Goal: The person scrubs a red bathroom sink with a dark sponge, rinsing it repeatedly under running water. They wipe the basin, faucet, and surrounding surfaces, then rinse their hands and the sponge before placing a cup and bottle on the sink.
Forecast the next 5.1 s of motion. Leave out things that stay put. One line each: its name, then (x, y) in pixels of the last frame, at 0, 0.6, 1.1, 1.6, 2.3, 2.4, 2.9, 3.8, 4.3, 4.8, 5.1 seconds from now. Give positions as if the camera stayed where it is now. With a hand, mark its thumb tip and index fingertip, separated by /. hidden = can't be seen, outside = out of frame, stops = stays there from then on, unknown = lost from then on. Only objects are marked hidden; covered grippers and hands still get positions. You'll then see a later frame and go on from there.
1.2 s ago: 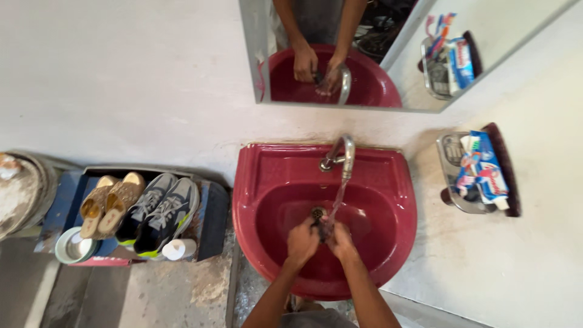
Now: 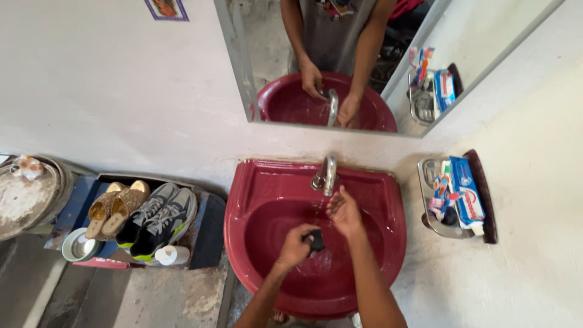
dark sponge: (315, 241) (309, 242) (312, 243) (341, 234) (435, 169) (432, 172) (435, 176) (439, 182) stops
left hand: (310, 236)/(317, 227) (303, 241)/(307, 230) (304, 246)/(305, 233) (336, 235)/(339, 228) (431, 177)/(435, 161) (427, 179)/(433, 168) (440, 174)/(444, 167) (405, 167)/(410, 162) (316, 265)/(312, 255) (237, 257)/(229, 255) (200, 266)/(186, 268)
right hand: (331, 193)/(330, 198) (320, 232)/(306, 237) (315, 244)/(312, 235) (337, 255)/(343, 245) (350, 243)/(348, 239) (352, 242)/(349, 238) (351, 241)/(347, 241) (351, 242)/(348, 240) (323, 248)/(321, 247) (287, 245)/(291, 235) (257, 237)/(259, 232)

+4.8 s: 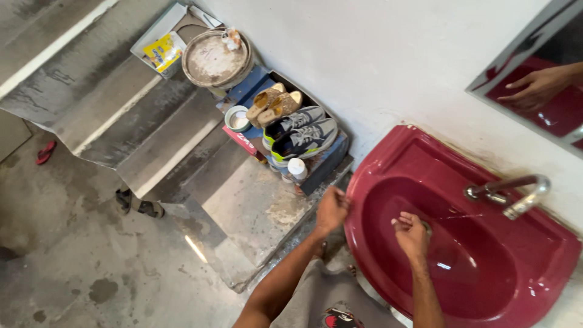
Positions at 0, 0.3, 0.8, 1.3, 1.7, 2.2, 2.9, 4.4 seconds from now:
pale green cup: (238, 118) (238, 118) (238, 118) (238, 118) (224, 122) (228, 122) (401, 170) (408, 169)
white pump bottle: (297, 169) (297, 169) (297, 169) (281, 168) (285, 167) (332, 140) (444, 237) (535, 244)
left hand: (346, 201)/(340, 196) (306, 188)/(295, 182) (273, 178)/(274, 178) (225, 132)/(230, 137) (220, 127)/(223, 133) (225, 129)/(221, 134) (395, 179)/(389, 183) (416, 225)/(412, 224)
right hand: (394, 220)/(401, 214) (378, 197)/(381, 194) (301, 184)/(311, 168) (274, 175)/(284, 155) (278, 174)/(289, 157) (324, 145)/(345, 132) (428, 235)/(463, 233) (517, 235)/(556, 252)

